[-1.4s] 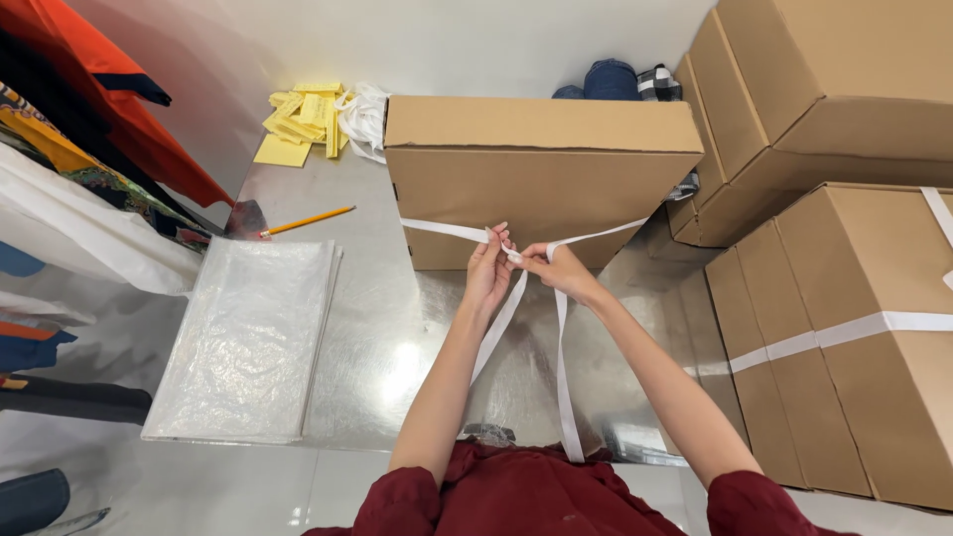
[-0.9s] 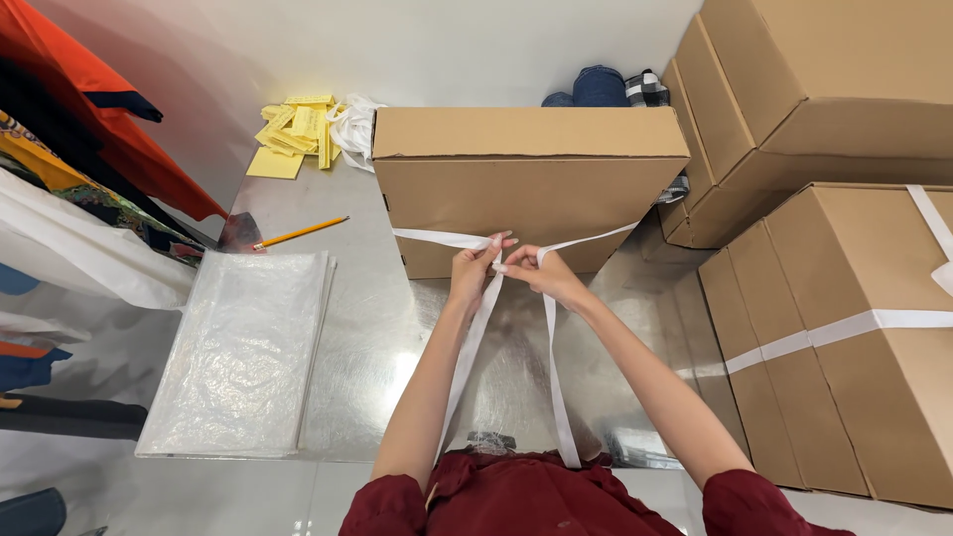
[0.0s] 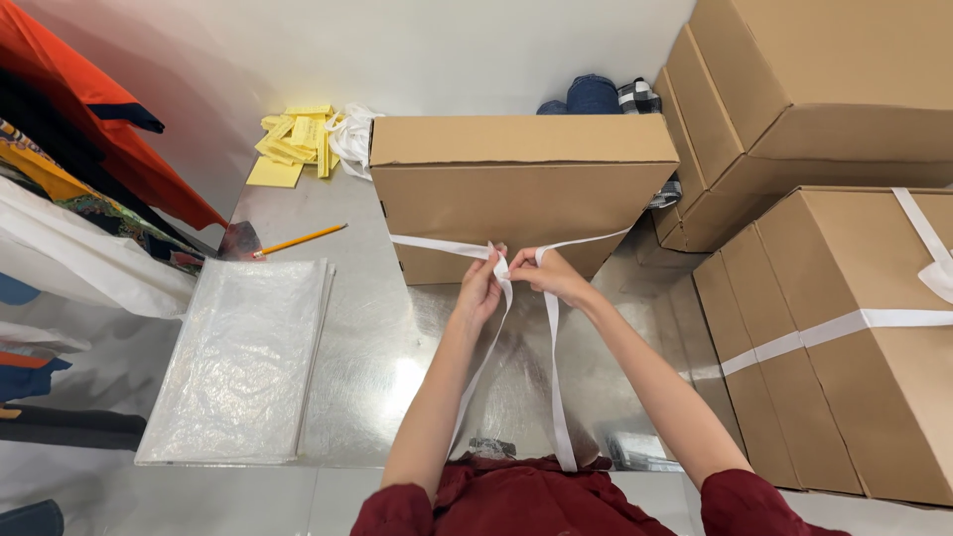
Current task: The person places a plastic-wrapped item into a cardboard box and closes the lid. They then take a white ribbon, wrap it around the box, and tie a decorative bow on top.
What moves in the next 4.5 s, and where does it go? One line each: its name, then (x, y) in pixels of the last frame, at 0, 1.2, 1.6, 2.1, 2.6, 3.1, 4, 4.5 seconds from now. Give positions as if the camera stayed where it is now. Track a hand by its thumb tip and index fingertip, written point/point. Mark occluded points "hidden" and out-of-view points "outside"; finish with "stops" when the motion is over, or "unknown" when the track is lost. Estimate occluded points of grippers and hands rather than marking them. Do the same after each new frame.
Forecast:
long white ribbon: (503, 268) (511, 262) (514, 263) (514, 258) (519, 268) (525, 261) (527, 252) (519, 262)
left hand: (496, 248)/(498, 244) (521, 250)/(515, 242) (516, 244)/(509, 246) (519, 244)/(522, 250) (544, 265)/(538, 271) (531, 248)/(535, 257) (536, 239)/(533, 245) (541, 238)/(535, 239)
right hand: (504, 276)/(506, 274) (517, 261)/(513, 271) (514, 273)/(521, 273) (520, 281)/(532, 287) (501, 287)/(499, 303) (544, 268)/(544, 257) (540, 248)/(557, 248) (517, 276)/(521, 269)

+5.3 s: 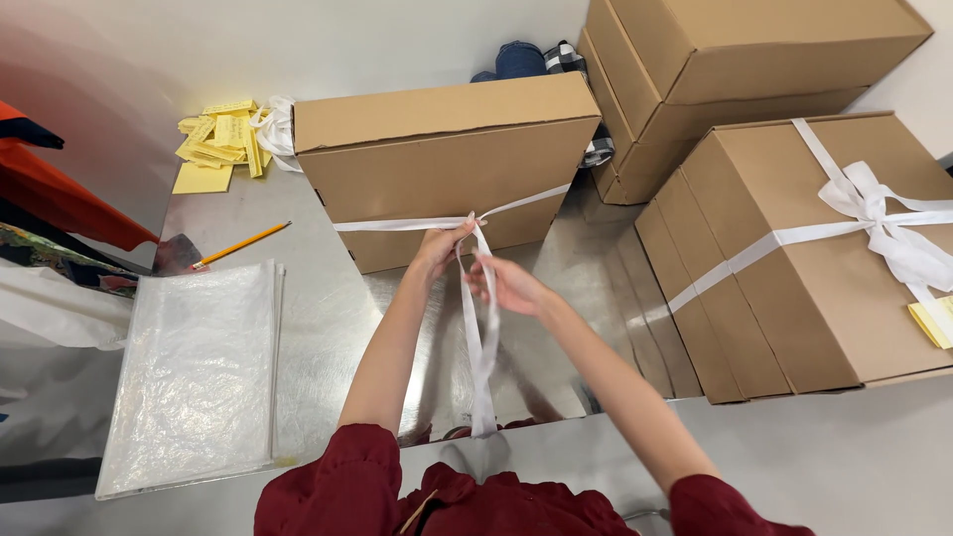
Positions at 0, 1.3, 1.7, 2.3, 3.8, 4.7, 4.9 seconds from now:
left hand: (485, 214)/(473, 231) (470, 227)/(451, 241) (464, 230)/(444, 244) (461, 230)/(448, 240) (436, 271)/(435, 266) (472, 245)/(462, 244) (454, 234)/(450, 234)
right hand: (475, 253)/(469, 269) (460, 233)/(468, 236) (453, 226)/(462, 239) (469, 237)/(469, 231) (479, 220)/(484, 225) stops

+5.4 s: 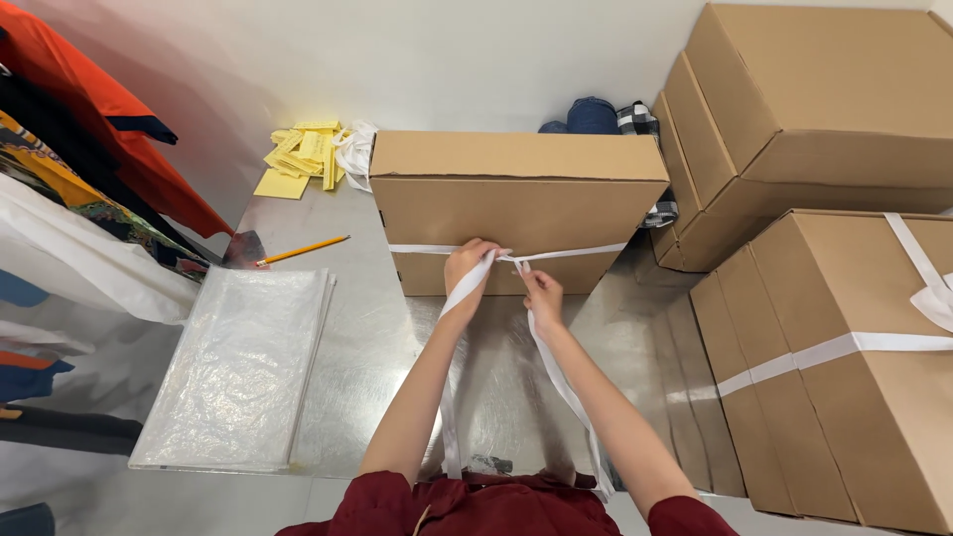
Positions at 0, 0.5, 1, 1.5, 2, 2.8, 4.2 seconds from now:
brown cardboard box: (512, 210) (512, 210) (512, 210) (512, 210) (512, 210) (522, 210) (418, 217)
long white ribbon: (506, 258) (517, 262) (521, 248) (516, 251) (518, 251) (520, 260) (405, 292)
left hand: (501, 249)/(503, 254) (539, 226)/(529, 231) (550, 137)/(539, 149) (544, 100)/(544, 124) (536, 89)/(540, 112) (551, 165)/(554, 128) (315, 317)/(272, 216)
right hand: (521, 264)/(518, 272) (516, 274)/(507, 280) (514, 285)/(506, 289) (499, 297)/(505, 297) (484, 298)/(488, 297) (517, 312)/(510, 301) (528, 258)/(519, 237)

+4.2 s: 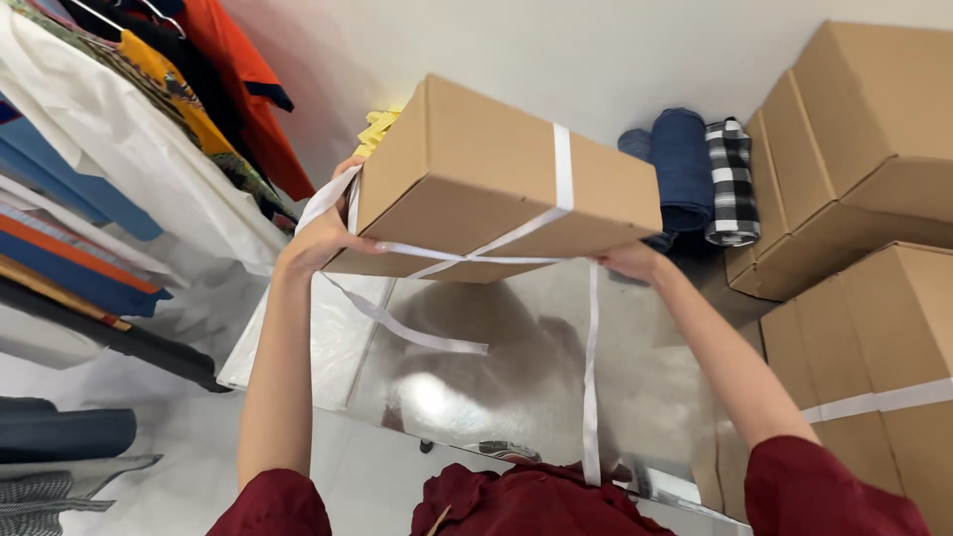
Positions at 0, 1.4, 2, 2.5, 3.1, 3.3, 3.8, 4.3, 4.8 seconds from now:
brown cardboard box: (491, 191) (564, 304) stops
long white ribbon: (469, 258) (583, 283) (583, 297) (573, 293) (569, 298) stops
left hand: (397, 257)/(376, 165) (572, 388)/(588, 356) (584, 322)/(579, 326) (580, 259)/(584, 270) (543, 211)/(535, 200) (560, 317)/(552, 322) (569, 360)/(568, 354) (571, 305)/(567, 304) (565, 293)/(560, 290)
right hand: (586, 248)/(580, 229) (573, 235)/(577, 236) (581, 294)/(582, 293) (574, 300)/(568, 300) (555, 324)/(568, 303) (555, 328)/(567, 303) (557, 317)/(564, 299) (580, 295)/(578, 293) (551, 321)/(573, 301)

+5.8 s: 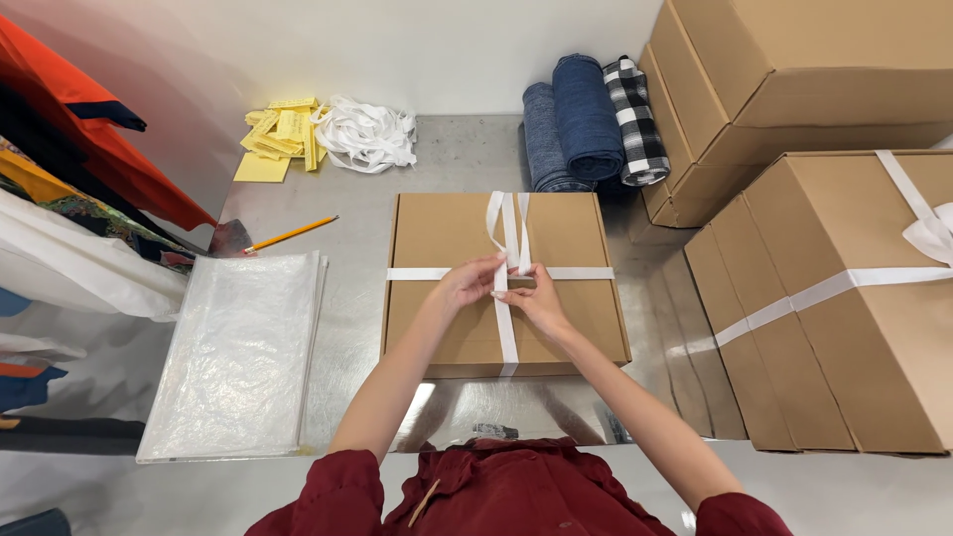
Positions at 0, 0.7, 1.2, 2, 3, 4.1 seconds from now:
left hand: (508, 256)/(506, 253) (508, 141)/(495, 129) (515, 273)/(509, 282) (499, 266)/(490, 266) (515, 241)/(511, 248) (527, 234)/(524, 239)
right hand: (495, 295)/(517, 272) (501, 294)/(522, 272) (498, 298)/(518, 272) (515, 259)/(513, 256) (526, 259)/(523, 251) (470, 336)/(460, 327)

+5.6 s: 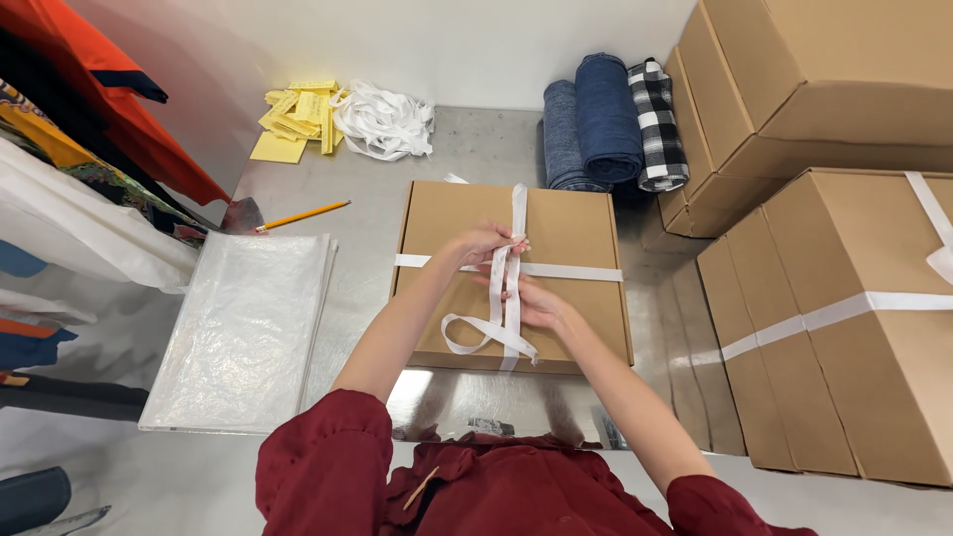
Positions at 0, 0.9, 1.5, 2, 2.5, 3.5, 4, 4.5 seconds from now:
left hand: (529, 242)/(529, 244) (511, 258)/(494, 246) (511, 265)/(495, 247) (521, 263)/(502, 248) (509, 256)/(498, 249) (492, 257)/(492, 249) (443, 238)/(439, 236) (394, 215)/(393, 217)
right hand: (491, 274)/(484, 268) (575, 262)/(580, 260) (641, 257)/(649, 257) (534, 254)/(532, 243) (522, 260)/(523, 258) (531, 268)/(519, 271) stops

